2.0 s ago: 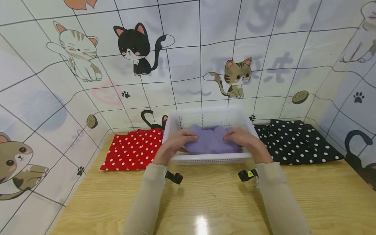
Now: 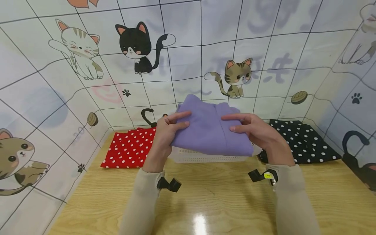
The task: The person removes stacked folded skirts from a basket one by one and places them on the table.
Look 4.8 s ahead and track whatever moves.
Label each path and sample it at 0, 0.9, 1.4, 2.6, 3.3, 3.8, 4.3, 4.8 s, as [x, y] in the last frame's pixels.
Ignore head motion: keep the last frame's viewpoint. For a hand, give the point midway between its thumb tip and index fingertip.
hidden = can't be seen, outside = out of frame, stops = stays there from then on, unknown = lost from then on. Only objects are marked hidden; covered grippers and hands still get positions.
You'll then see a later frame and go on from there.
folded purple skirt: [211, 127] [216, 156] [214, 164] [215, 170] [214, 175] [214, 178] [214, 182] [215, 191]
left hand: [192, 118] [190, 154] [190, 157] [193, 159] [194, 162] [194, 164] [194, 168] [197, 174]
right hand: [228, 122] [231, 146] [233, 156] [230, 161] [231, 165] [231, 167] [231, 170] [231, 177]

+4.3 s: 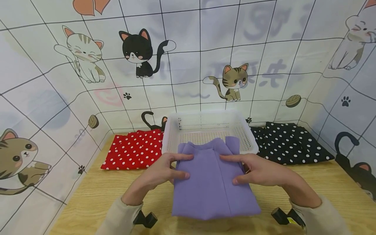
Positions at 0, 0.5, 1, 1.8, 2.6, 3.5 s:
folded purple skirt: [213, 180] [214, 189] [215, 191] [218, 195] [215, 204] [214, 206]
left hand: [194, 167] [196, 173] [196, 177] [196, 182] [194, 189] [192, 189]
right hand: [229, 169] [229, 174] [231, 178] [240, 183] [235, 190] [235, 191]

